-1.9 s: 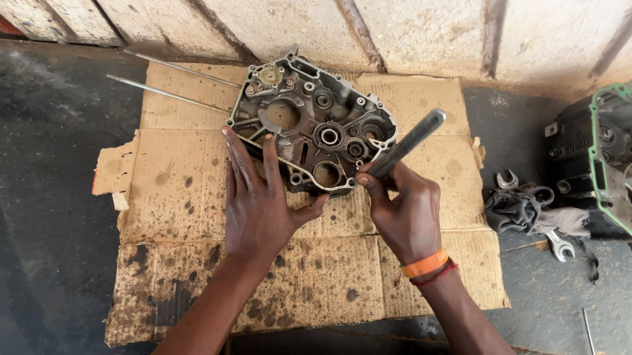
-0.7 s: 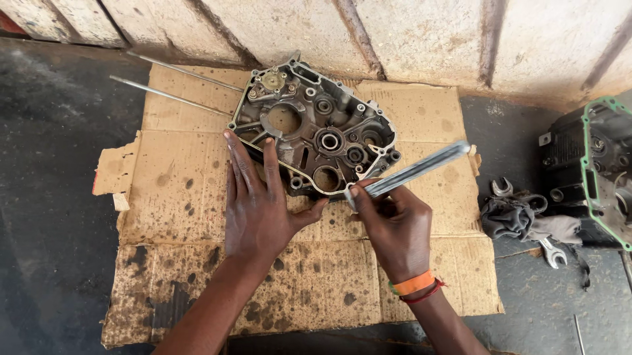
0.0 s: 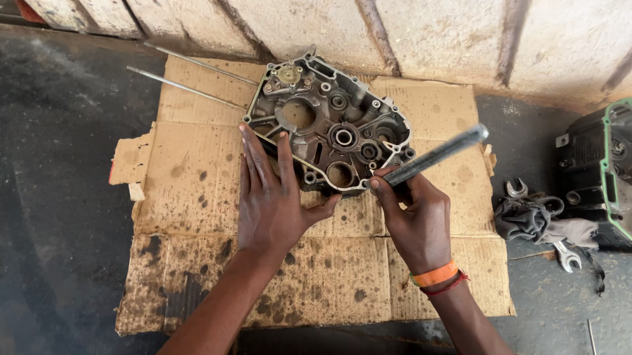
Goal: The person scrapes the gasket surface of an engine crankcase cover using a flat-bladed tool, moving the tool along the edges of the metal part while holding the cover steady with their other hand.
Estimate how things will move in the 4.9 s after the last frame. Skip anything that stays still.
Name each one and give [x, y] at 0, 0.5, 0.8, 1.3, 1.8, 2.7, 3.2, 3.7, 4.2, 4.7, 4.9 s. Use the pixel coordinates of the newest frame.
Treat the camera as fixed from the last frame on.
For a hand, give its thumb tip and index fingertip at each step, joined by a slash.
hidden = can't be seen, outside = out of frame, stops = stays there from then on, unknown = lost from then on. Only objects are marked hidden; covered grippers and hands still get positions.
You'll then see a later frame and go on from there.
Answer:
long flat steel scraper blade: [430, 160] [433, 164] [430, 167] [426, 167] [430, 160] [405, 164] [412, 163] [423, 164] [420, 160] [412, 163] [411, 165]
right hand: [374, 183]/[377, 175] [375, 184]/[378, 174] [371, 187]/[377, 176] [371, 184]/[376, 172] [377, 183]/[379, 173] [384, 177]/[384, 188] [390, 180]/[378, 183] [387, 179]/[377, 187] [385, 178]/[378, 187] [386, 178]/[377, 179] [389, 179]/[376, 180]

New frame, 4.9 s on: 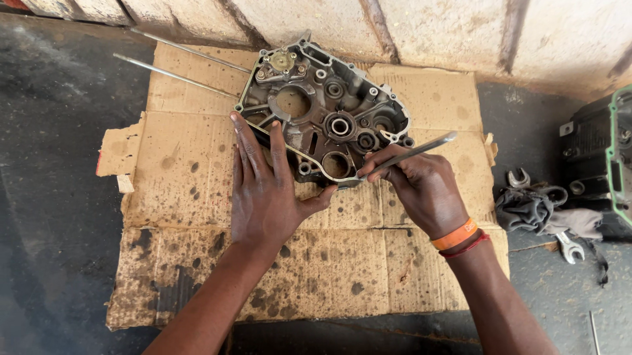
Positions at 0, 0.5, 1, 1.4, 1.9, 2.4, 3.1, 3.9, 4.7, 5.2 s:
long flat steel scraper blade: [408, 155] [413, 171] [429, 130] [426, 142] [420, 146] [424, 149] [431, 173] [424, 160] [439, 148] [419, 135]
right hand: [385, 169]/[371, 170] [390, 170]/[376, 173] [376, 169]/[379, 160] [371, 171]/[374, 163] [362, 168]/[370, 175] [364, 167]/[367, 174] [364, 175]/[363, 172] [361, 168]/[362, 173] [378, 158]/[380, 161] [364, 166]/[368, 166]

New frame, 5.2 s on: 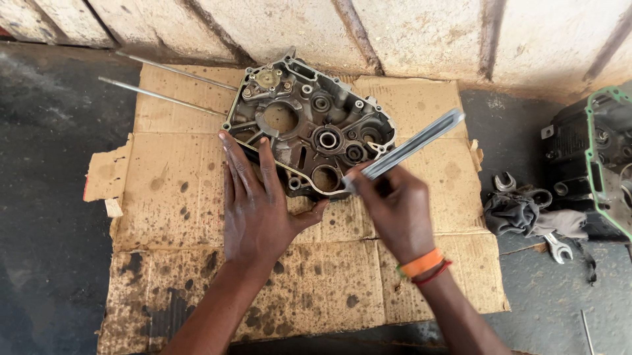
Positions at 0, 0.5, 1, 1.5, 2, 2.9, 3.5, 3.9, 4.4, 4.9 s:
grey crankcase half with two long studs: [309, 127] [308, 127] [310, 129] [311, 129] [314, 134] [338, 146] [321, 125] stops
long flat steel scraper blade: [406, 149] [410, 133] [416, 141] [400, 170] [466, 148] [492, 124] [470, 130] [443, 102] [442, 123] [442, 123]
left hand: [329, 208]/[254, 136] [328, 205]/[254, 136] [321, 207]/[254, 127] [302, 205]/[244, 114] [286, 180]/[240, 125] [311, 210]/[276, 153] [318, 190]/[252, 111] [322, 193]/[262, 115] [322, 188]/[267, 111] [320, 188]/[264, 111]
right hand: [355, 179]/[359, 180] [362, 171]/[364, 166] [363, 165]/[367, 165] [342, 181]/[342, 184] [414, 152]/[406, 155] [453, 132]/[436, 137] [425, 151]/[428, 141] [406, 128]/[415, 122] [401, 145]/[410, 141] [400, 140]/[408, 141]

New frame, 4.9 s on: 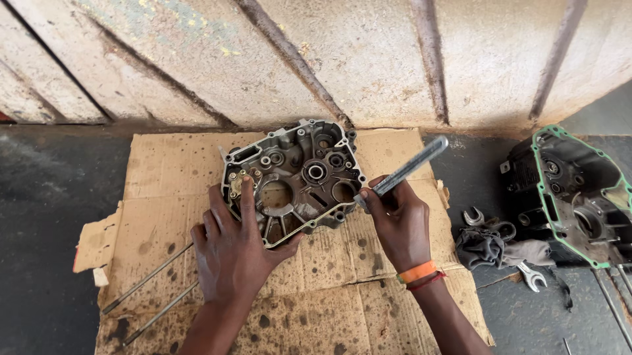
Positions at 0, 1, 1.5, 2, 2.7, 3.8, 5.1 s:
long flat steel scraper blade: [402, 172] [393, 176] [383, 176] [377, 176] [388, 181] [389, 180] [381, 175]
left hand: [299, 238]/[242, 174] [260, 249]/[248, 176] [267, 246]/[251, 168] [257, 243]/[247, 176] [271, 248]/[252, 174] [261, 251]/[244, 190] [282, 256]/[251, 172]
right hand: [367, 189]/[376, 189] [361, 193]/[368, 196] [350, 196]/[358, 200] [347, 198]/[352, 195] [346, 202]/[353, 194] [356, 195]/[359, 188] [342, 197]/[347, 190]

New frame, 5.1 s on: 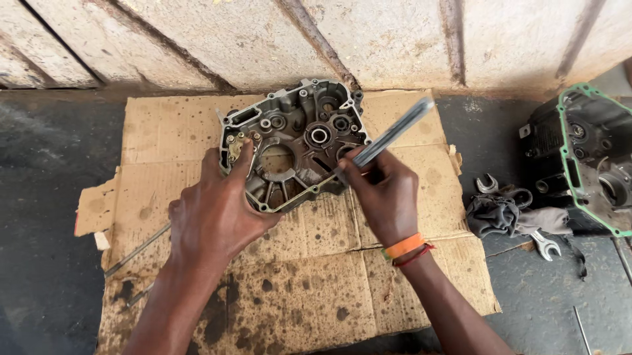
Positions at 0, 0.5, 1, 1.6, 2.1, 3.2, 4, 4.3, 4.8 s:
long flat steel scraper blade: [386, 138] [392, 129] [395, 130] [389, 139] [386, 141] [394, 136] [385, 141] [383, 137] [350, 151]
left hand: [281, 224]/[247, 136] [270, 214]/[248, 137] [264, 214]/[247, 139] [270, 208]/[249, 137] [262, 207]/[247, 138] [258, 210]/[247, 139] [262, 211]/[249, 139] [253, 209]/[248, 138] [257, 208]/[246, 142]
right hand: [344, 162]/[350, 154] [345, 154]/[352, 147] [353, 155]/[353, 146] [348, 165]/[351, 159] [347, 164]/[351, 163] [356, 160]/[359, 155] [351, 163]/[351, 158] [346, 159]/[349, 156] [327, 170]/[331, 168]

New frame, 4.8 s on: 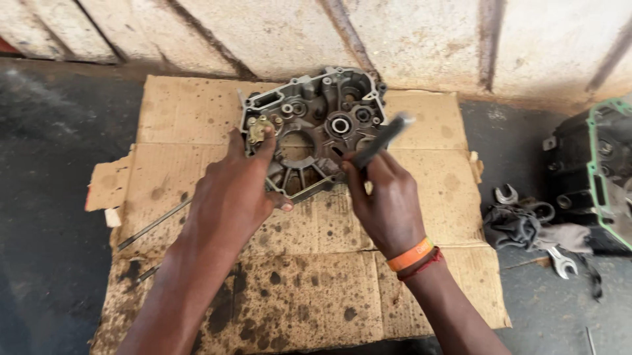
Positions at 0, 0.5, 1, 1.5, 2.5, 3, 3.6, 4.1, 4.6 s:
long flat steel scraper blade: [376, 145] [425, 128] [425, 126] [435, 126] [413, 127] [404, 135] [422, 134] [414, 130] [418, 136]
left hand: [276, 196]/[269, 129] [266, 200]/[268, 125] [263, 195]/[268, 123] [273, 202]/[270, 128] [261, 203]/[262, 130] [268, 201]/[265, 129] [276, 202]/[266, 128] [277, 202]/[265, 129] [266, 198]/[263, 128]
right hand: [351, 163]/[354, 162] [372, 148]/[374, 150] [374, 146]/[373, 148] [382, 144]/[384, 152] [373, 146]/[374, 152] [361, 156]/[362, 156] [369, 153]/[367, 154] [364, 153]/[368, 161] [367, 151]/[368, 151]

